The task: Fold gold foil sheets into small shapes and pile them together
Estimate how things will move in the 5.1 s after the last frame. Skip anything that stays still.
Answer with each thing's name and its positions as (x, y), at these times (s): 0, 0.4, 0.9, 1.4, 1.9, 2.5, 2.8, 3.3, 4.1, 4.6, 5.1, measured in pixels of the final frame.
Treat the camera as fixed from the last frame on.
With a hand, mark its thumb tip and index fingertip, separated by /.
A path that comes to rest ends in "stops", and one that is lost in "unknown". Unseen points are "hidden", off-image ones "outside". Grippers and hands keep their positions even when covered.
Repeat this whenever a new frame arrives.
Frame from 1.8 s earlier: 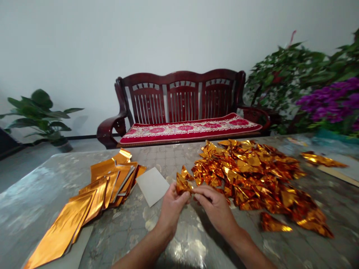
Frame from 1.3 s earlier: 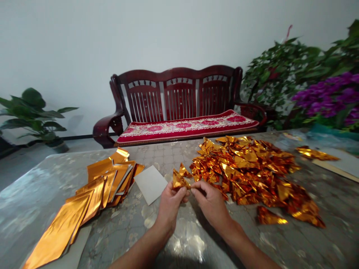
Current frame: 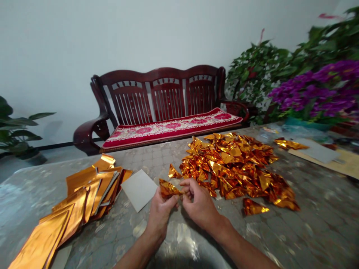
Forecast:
folded gold foil piece: (169, 189) (168, 184) (171, 180) stops
folded gold foil piece: hidden (200, 182) (189, 177) (177, 173) (172, 188) (176, 191) (177, 191) (176, 190) (181, 192) stops
folded gold foil piece: hidden hidden hidden hidden hidden hidden hidden hidden hidden (207, 167) (197, 167)
left hand: (178, 195)/(174, 187) (176, 191)/(168, 181) (168, 193)/(173, 183) (170, 183)/(165, 176) (167, 182)/(168, 183) (176, 188)/(177, 188) (175, 186)/(176, 188) (175, 189)/(176, 192) (170, 183)/(166, 179) (166, 193)/(172, 193) (170, 189)/(175, 188)
right hand: (187, 196)/(179, 186) (209, 182)/(201, 178) (194, 184)/(186, 178) (193, 187)/(183, 177) (188, 190)/(179, 191) (181, 186)/(179, 188) (181, 184)/(180, 188) (182, 188)/(182, 191) (211, 173)/(204, 177) (210, 172)/(203, 172) (207, 172)/(198, 165)

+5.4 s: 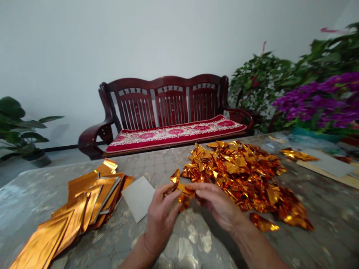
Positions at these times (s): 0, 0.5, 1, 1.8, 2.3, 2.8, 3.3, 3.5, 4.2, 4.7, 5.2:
folded gold foil piece: (185, 189) (182, 194) (181, 197) (183, 203) (187, 205) (183, 202) (184, 202) (185, 202) (175, 198) (172, 193) (173, 195)
left hand: (177, 201)/(180, 191) (176, 198)/(180, 193) (178, 199)/(179, 200) (180, 203)/(180, 210) (182, 205)/(182, 213) (178, 194)/(178, 198) (179, 194)/(180, 193) (181, 195)/(182, 196) (173, 189)/(173, 189) (182, 198)/(175, 192) (180, 198)/(172, 192)
right hand: (195, 192)/(189, 187) (185, 194)/(182, 191) (186, 195)/(181, 196) (190, 202)/(185, 206) (195, 205)/(184, 207) (192, 198)/(184, 188) (189, 202)/(184, 189) (188, 201)/(186, 189) (186, 200)/(183, 201) (188, 201)/(185, 204) (183, 201)/(183, 194)

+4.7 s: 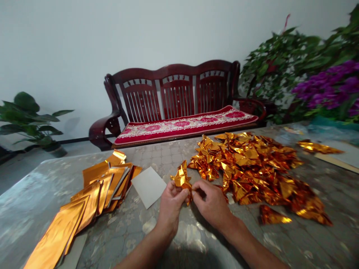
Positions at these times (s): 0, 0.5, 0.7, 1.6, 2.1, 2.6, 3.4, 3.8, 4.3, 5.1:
folded gold foil piece: (182, 183) (183, 184) (184, 184) (188, 181) (188, 189) (190, 187) (189, 185) (189, 185) (189, 185) hidden
folded gold foil piece: hidden (222, 193) (222, 193) (222, 193) (222, 193) (222, 193) (209, 183) (211, 187) (211, 186) (184, 179)
left hand: (190, 188)/(183, 182) (188, 188)/(180, 182) (188, 189)/(182, 182) (191, 189)/(186, 182) (183, 183)/(182, 177) (184, 187)/(186, 182) (177, 184)/(175, 175) (176, 186)/(177, 175) (182, 185)/(181, 179) (179, 178)/(179, 179)
right hand: (196, 191)/(193, 194) (191, 191)/(191, 184) (190, 191)/(190, 181) (193, 187)/(191, 187) (199, 186)/(194, 187) (198, 188)/(190, 184) (216, 178)/(210, 179) (219, 177)/(213, 178) (217, 176)/(207, 170) (196, 193)/(187, 188)

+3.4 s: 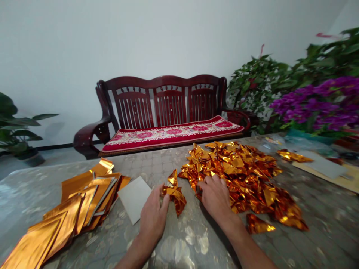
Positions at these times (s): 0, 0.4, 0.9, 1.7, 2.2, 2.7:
folded gold foil piece: (199, 193) (201, 197) (200, 196) (173, 189) stops
left hand: (167, 194)/(165, 185) (165, 197)/(167, 185) (171, 196)/(171, 189) (168, 189)/(169, 189) (170, 189)/(168, 190) (176, 195)/(172, 192)
right hand: (205, 187)/(200, 188) (208, 186)/(203, 187) (207, 185)/(197, 179) (185, 204)/(176, 199) (181, 201)/(177, 200) (182, 201)/(178, 202)

